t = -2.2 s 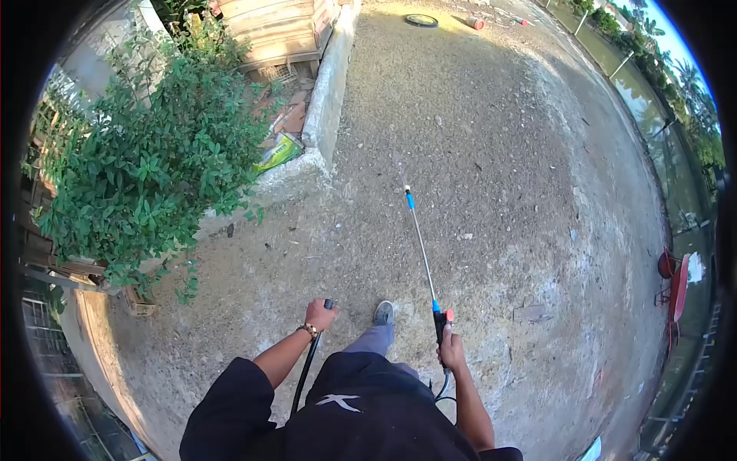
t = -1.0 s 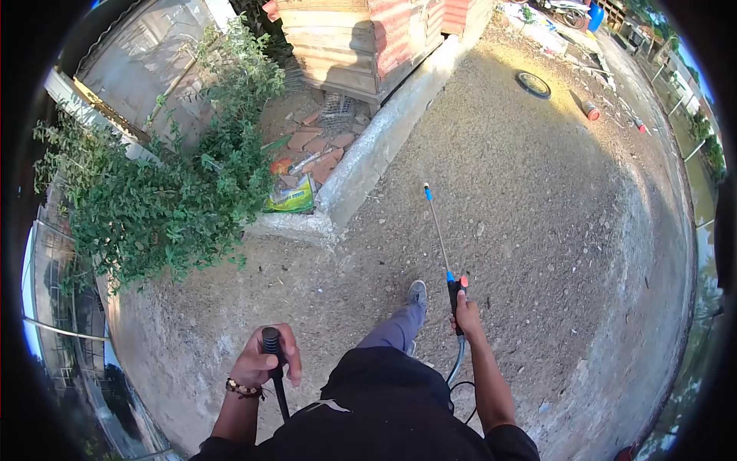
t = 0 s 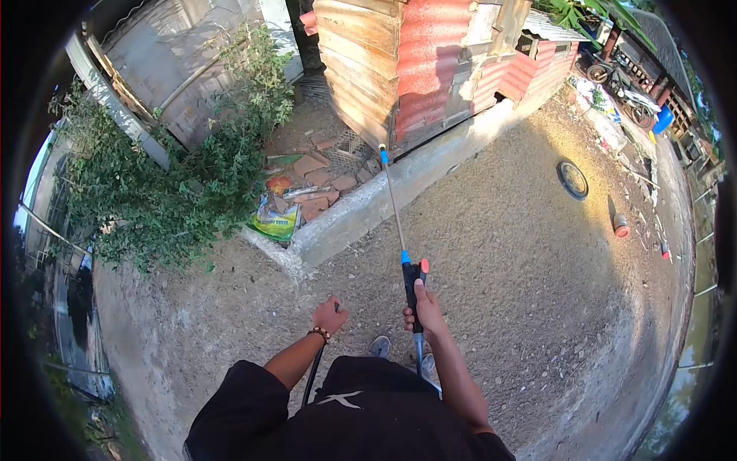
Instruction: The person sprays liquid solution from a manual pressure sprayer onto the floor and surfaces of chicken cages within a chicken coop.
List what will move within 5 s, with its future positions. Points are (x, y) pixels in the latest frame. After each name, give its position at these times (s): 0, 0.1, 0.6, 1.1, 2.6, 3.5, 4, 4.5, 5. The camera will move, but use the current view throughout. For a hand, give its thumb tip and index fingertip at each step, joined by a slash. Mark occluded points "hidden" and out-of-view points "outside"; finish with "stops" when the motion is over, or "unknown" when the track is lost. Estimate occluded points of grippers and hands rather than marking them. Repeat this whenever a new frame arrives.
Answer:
spray wand with blue nozzle and black grip: (403, 248) (405, 211) (395, 194) (442, 191) (564, 193) (579, 172) (607, 151) (614, 128) (608, 133)
black sprayer pump lever: (317, 357) (321, 360) (334, 375) (341, 366) (477, 307) (548, 245) (583, 227) (624, 174) (589, 191)
left hand: (344, 311)/(339, 305) (344, 313)/(338, 308) (347, 330)/(339, 327) (357, 330)/(360, 340) (495, 270)/(487, 272) (548, 210)/(541, 211) (578, 201)/(574, 204) (617, 161)/(613, 161) (583, 171)/(580, 173)
right hand: (420, 279)/(409, 301) (427, 258)/(418, 282) (419, 238)/(411, 262) (472, 258)/(465, 276) (578, 224)/(575, 240) (591, 190)/(592, 203) (618, 167)/(617, 179) (627, 146)/(625, 157) (622, 145)/(621, 154)

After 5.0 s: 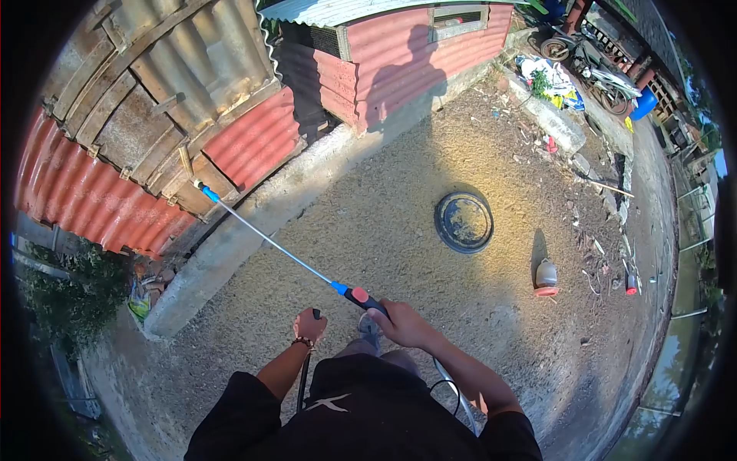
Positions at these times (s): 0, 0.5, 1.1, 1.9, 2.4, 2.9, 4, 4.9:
spray wand with blue nozzle and black grip: (326, 280) (440, 192) (521, 139) (573, 129) (560, 144) (545, 163) (383, 295) (209, 425)
black sprayer pump lever: (306, 362) (364, 343) (422, 327) (421, 328) (442, 326) (416, 368) outside outside
left hand: (321, 317)/(316, 317) (366, 281)/(351, 290) (416, 273)/(405, 281) (413, 278)/(405, 286) (423, 271)/(417, 284) (400, 321)/(393, 329) outside outside
right hand: (372, 311)/(384, 317) (482, 208)/(489, 217) (551, 155)/(556, 162) (583, 156)/(588, 164) (574, 168)/(578, 175) (565, 182)/(572, 190) (416, 321)/(423, 332) (220, 421)/(236, 421)

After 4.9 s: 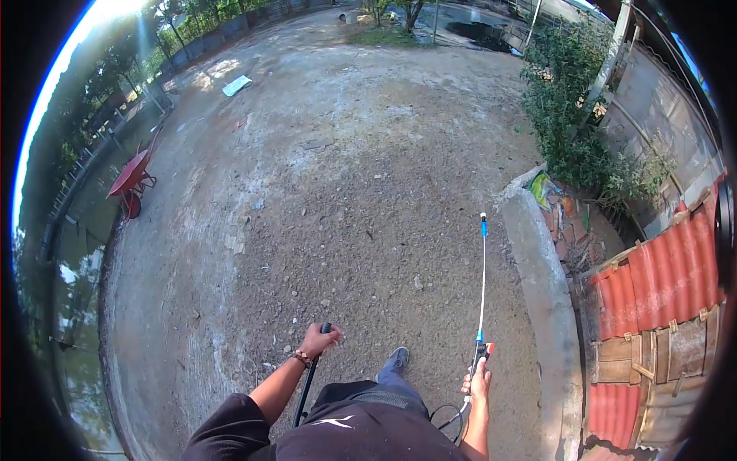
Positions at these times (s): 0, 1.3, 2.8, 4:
spray wand with blue nozzle and black grip: (480, 325) (451, 159) (440, 76) (397, 28)
black sprayer pump lever: (312, 370) (320, 167) (351, 75) (370, 24)
left hand: (337, 331)/(336, 333) (338, 101)/(354, 115) (361, 58)/(357, 61) (399, 26)/(401, 28)
right hand: (486, 358)/(473, 371) (467, 167)/(458, 174) (439, 76)/(434, 79) (398, 27)/(398, 30)

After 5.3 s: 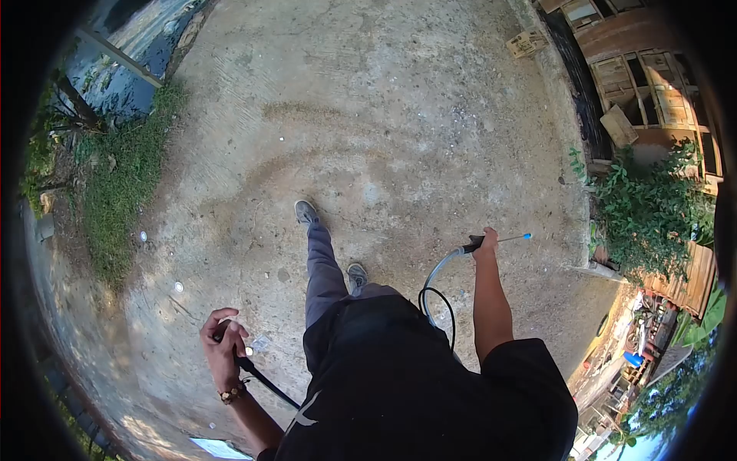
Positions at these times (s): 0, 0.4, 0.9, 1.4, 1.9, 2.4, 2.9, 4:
spray wand with blue nozzle and black grip: (489, 242) (423, 136) (458, 144) (459, 57) outside outside outside outside
black sprayer pump lever: (253, 370) (241, 275) (195, 141) (245, 36) outside outside outside outside
left hand: (235, 320)/(235, 313) (243, 194)/(243, 193) (233, 33)/(230, 32) outside outside outside outside outside
right hand: (484, 224)/(483, 230) (438, 141)/(432, 150) (453, 125)/(454, 131) (456, 50)/(457, 54) outside outside outside outside

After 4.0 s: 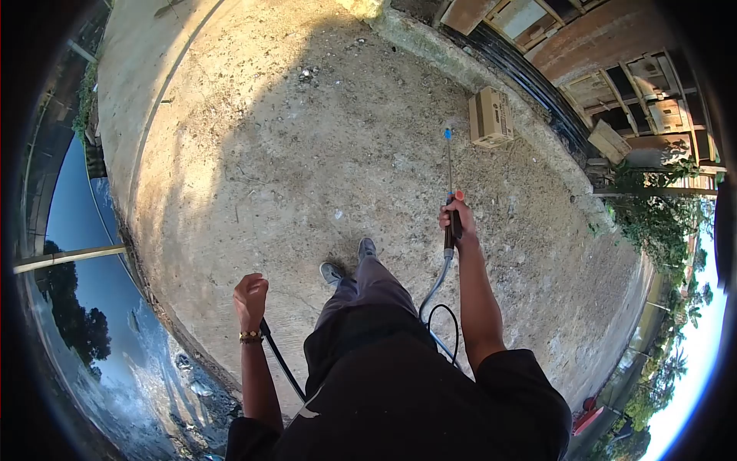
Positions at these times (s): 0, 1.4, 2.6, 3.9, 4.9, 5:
spray wand with blue nozzle and black grip: (450, 196) (304, 12) outside outside outside outside
black sprayer pump lever: (274, 348) (181, 152) (97, 58) hidden (99, 39) (100, 39)
left hand: (263, 282)/(261, 277) (179, 116)/(178, 118) (92, 60)/(101, 59) unknown
right hand: (449, 205)/(448, 199) (310, 19)/(310, 16) outside outside outside outside

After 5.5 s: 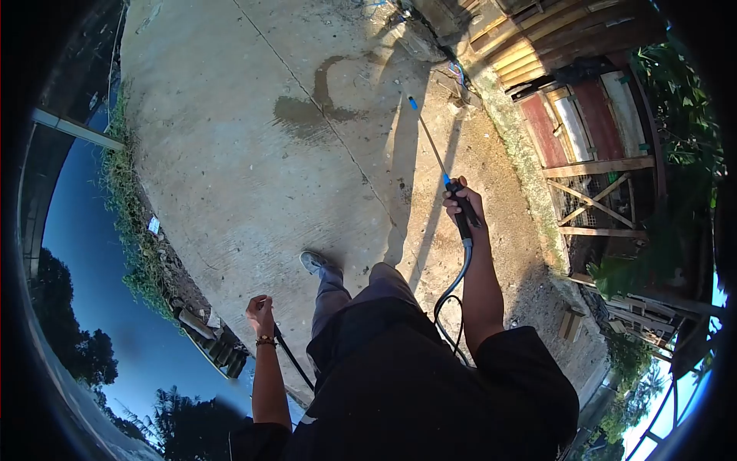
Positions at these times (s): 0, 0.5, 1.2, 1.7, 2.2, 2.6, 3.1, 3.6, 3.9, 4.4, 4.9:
spray wand with blue nozzle and black grip: (444, 175) (443, 169) (370, 38) (387, 31) outside outside outside outside outside outside hidden
black sprayer pump lever: (283, 343) (237, 327) (151, 191) (145, 118) (155, 76) (145, 56) (130, 5) (169, 9) outside outside outside
left hand: (268, 297)/(265, 297) (216, 277)/(222, 276) (138, 153)/(150, 154) (152, 85)/(152, 86) (167, 52)/(169, 52) (156, 37)/(158, 36) (124, 3)/(133, 3) outside/(178, 0) outside outside outside
right hand: (458, 193)/(457, 183) (434, 144)/(436, 149) (364, 25)/(366, 28) (386, 17)/(390, 23) outside outside outside outside outside outside unknown

